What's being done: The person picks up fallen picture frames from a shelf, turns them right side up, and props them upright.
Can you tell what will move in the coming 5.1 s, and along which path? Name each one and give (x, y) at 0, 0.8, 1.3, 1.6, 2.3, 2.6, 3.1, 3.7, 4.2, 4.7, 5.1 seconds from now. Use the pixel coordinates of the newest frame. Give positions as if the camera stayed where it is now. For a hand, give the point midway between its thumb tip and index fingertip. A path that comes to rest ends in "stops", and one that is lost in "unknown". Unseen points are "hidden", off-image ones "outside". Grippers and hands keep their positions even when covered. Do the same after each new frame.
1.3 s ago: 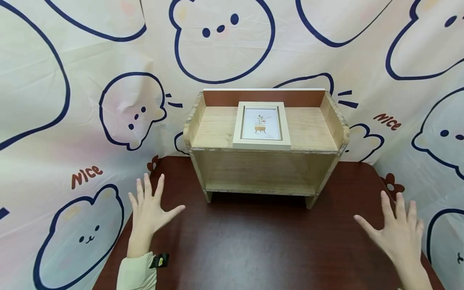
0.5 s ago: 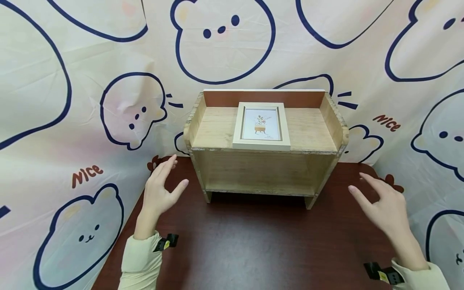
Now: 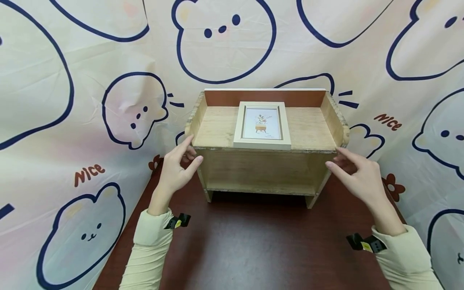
left hand: (193, 147) (217, 124) (221, 113) (224, 110) (230, 107) (233, 110) (236, 113) stops
right hand: (327, 156) (301, 132) (294, 119) (291, 114) (286, 111) (282, 110) (279, 111) (281, 113) (281, 113) (283, 113) (285, 110)

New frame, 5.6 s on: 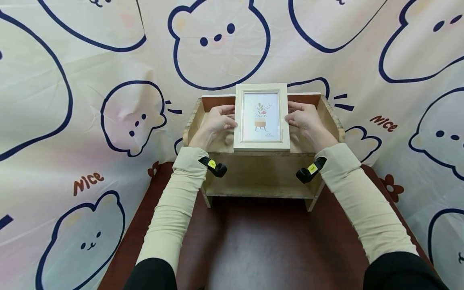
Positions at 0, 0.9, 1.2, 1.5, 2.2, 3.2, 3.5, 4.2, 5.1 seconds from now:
cream wooden picture frame with plant print: (262, 117) (262, 110) (263, 108) (262, 106) (262, 104) stops
left hand: (232, 115) (232, 111) (232, 109) (232, 107) (231, 104) (233, 104) (233, 104) (233, 104) (230, 90)
right hand: (282, 110) (282, 103) (283, 101) (284, 100) (282, 97) (282, 96) (283, 96) (288, 68) (287, 70)

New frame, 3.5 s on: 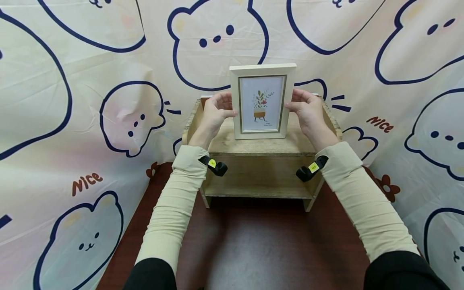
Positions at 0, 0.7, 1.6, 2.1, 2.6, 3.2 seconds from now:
left hand: (232, 104) (232, 104) (229, 91) stops
right hand: (281, 96) (286, 69) (286, 71) (283, 68) (271, 61) (273, 59)

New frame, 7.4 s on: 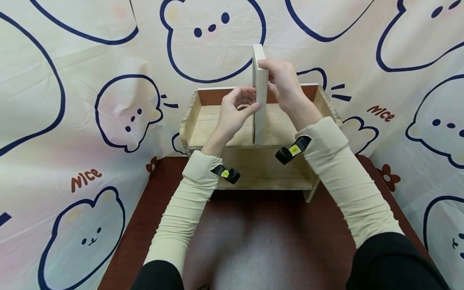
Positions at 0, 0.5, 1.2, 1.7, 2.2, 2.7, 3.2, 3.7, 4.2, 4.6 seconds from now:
cream wooden picture frame with plant print: (260, 94) (259, 94) (259, 94) (259, 94) (259, 94) (259, 94) (258, 95) (252, 95) (245, 96) (242, 97)
left hand: (254, 98) (244, 114) (249, 121) (245, 124) (238, 125) (228, 122) (223, 118) (219, 120) (216, 123) (214, 125)
right hand: (254, 61) (252, 65) (253, 67) (253, 66) (254, 68) (252, 68) (250, 67) (239, 67) (227, 66) (219, 69)

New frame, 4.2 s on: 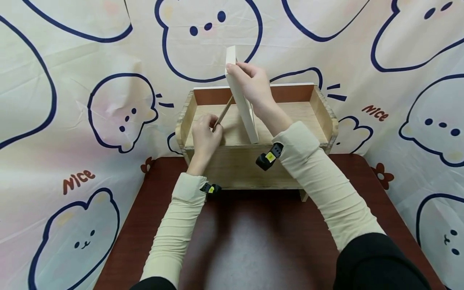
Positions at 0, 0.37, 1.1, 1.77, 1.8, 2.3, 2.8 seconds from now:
left hand: (213, 123) (211, 125) (211, 125) (213, 113) (214, 112) (221, 93) (219, 91)
right hand: (224, 64) (216, 68) (213, 69) (219, 59) (219, 59) (219, 56) (217, 60)

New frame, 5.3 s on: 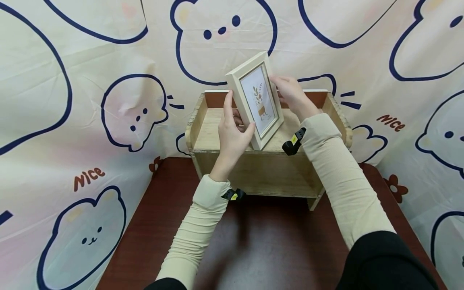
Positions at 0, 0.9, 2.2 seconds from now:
cream wooden picture frame with plant print: (256, 101) (258, 101) (266, 100)
right hand: (265, 77) (274, 83) (287, 95)

